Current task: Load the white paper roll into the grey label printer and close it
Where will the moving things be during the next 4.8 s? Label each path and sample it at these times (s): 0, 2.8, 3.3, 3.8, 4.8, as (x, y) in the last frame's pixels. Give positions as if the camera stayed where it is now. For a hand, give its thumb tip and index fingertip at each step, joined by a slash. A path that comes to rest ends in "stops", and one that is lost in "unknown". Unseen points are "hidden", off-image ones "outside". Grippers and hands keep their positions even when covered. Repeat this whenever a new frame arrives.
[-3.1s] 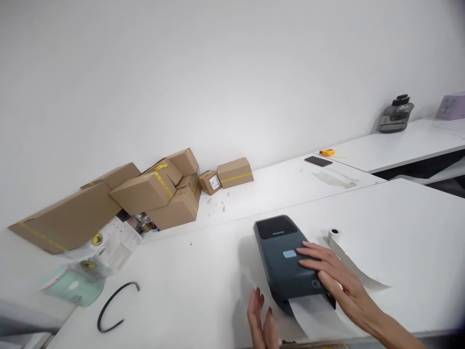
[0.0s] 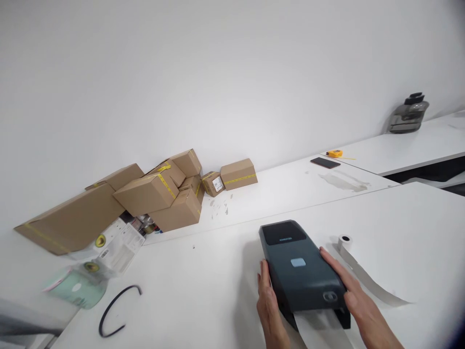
small white paper roll: (345, 243) (345, 243) (315, 252) (288, 260) (293, 256)
right hand: (338, 284)/(323, 251) (327, 240)/(309, 218) unknown

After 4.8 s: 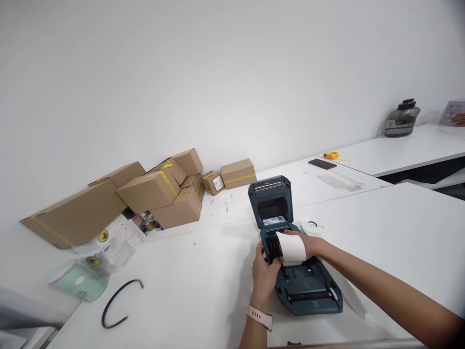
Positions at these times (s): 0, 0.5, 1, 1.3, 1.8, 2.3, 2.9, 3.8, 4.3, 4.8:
grey label printer: (294, 258) (294, 258) (294, 258) (294, 258) (294, 258) (295, 256) (296, 268) (298, 264) (298, 264) (296, 255)
small white paper roll: (291, 250) (292, 254) (293, 259) (294, 261) (292, 258) (292, 258) hidden hidden hidden hidden
left hand: (279, 259)/(266, 240) (290, 274)/(290, 259) (294, 283)/(301, 286) (297, 289)/(308, 291) (306, 305)/(320, 305) (311, 321)/(322, 322) (308, 320)/(300, 296) (310, 325)/(324, 328) (311, 324)/(322, 325) (301, 335)/(304, 319)

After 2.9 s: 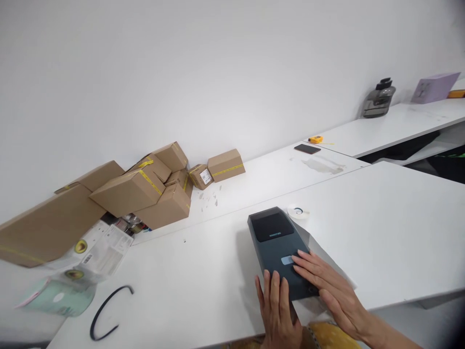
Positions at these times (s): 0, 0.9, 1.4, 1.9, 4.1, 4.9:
grey label printer: (283, 257) (284, 254) (284, 254) (281, 248) (278, 240) (278, 240)
large white paper roll: (298, 215) (298, 215) (298, 215) (298, 215) (298, 215) (283, 218)
left hand: (295, 307)/(287, 286) (297, 314)/(310, 314) (297, 312)/(308, 311) (288, 324)/(291, 308) (254, 230)/(244, 221) (256, 232)/(251, 224)
right hand: (318, 290)/(296, 267) (326, 285)/(301, 263) (302, 273)/(286, 261) (304, 253)/(299, 221) unknown

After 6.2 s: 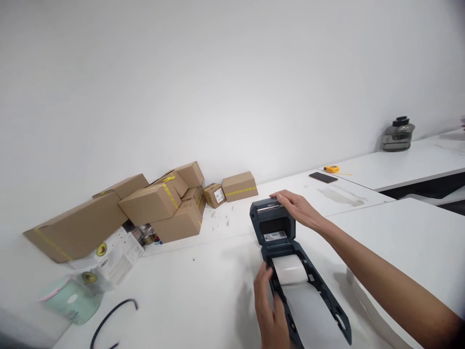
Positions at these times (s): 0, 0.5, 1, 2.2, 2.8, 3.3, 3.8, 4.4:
grey label printer: (295, 275) (301, 286) (302, 289) (302, 289) (302, 289) (302, 289) (303, 282) (294, 270)
right hand: (278, 194)/(269, 199) (325, 295)/(308, 281) (328, 298)/(323, 273) (342, 320)/(319, 289) (325, 312)/(304, 295) (333, 312)/(314, 285) (330, 283)/(316, 252) (278, 192)/(278, 184)

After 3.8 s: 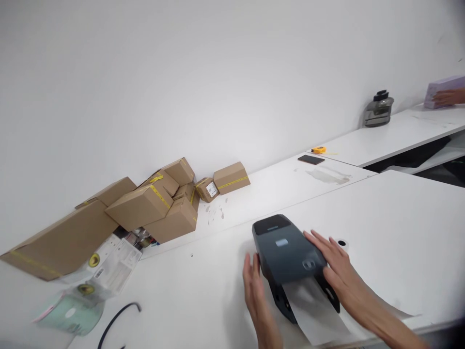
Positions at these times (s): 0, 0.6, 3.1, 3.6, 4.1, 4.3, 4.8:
grey label printer: (292, 265) (284, 254) (287, 259) stops
small white paper roll: (341, 245) hidden hidden (287, 262) (284, 254) (283, 261) (286, 263)
left hand: (245, 264)/(242, 248) (262, 243)/(257, 237) (264, 244)/(258, 234) (266, 245)/(258, 237) (281, 283)/(284, 262) (292, 287)/(299, 282) (305, 323)/(318, 324)
right hand: (317, 262)/(303, 235) (263, 181)/(264, 172) unknown

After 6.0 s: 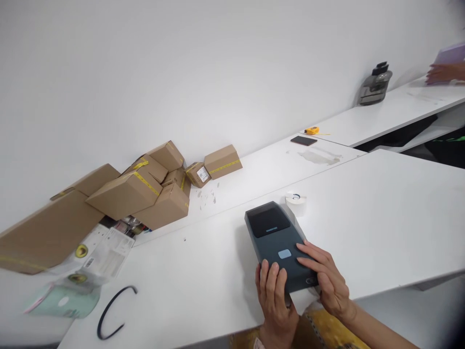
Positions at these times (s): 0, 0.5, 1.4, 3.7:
grey label printer: (280, 249) (281, 253) (284, 252) (274, 236)
left hand: (291, 297)/(283, 274) (299, 301)/(299, 318) (258, 281)/(252, 261) (253, 226)/(237, 216)
right hand: (321, 275)/(298, 260) (321, 278)/(298, 260) (316, 260)/(301, 239) (325, 222)/(312, 207)

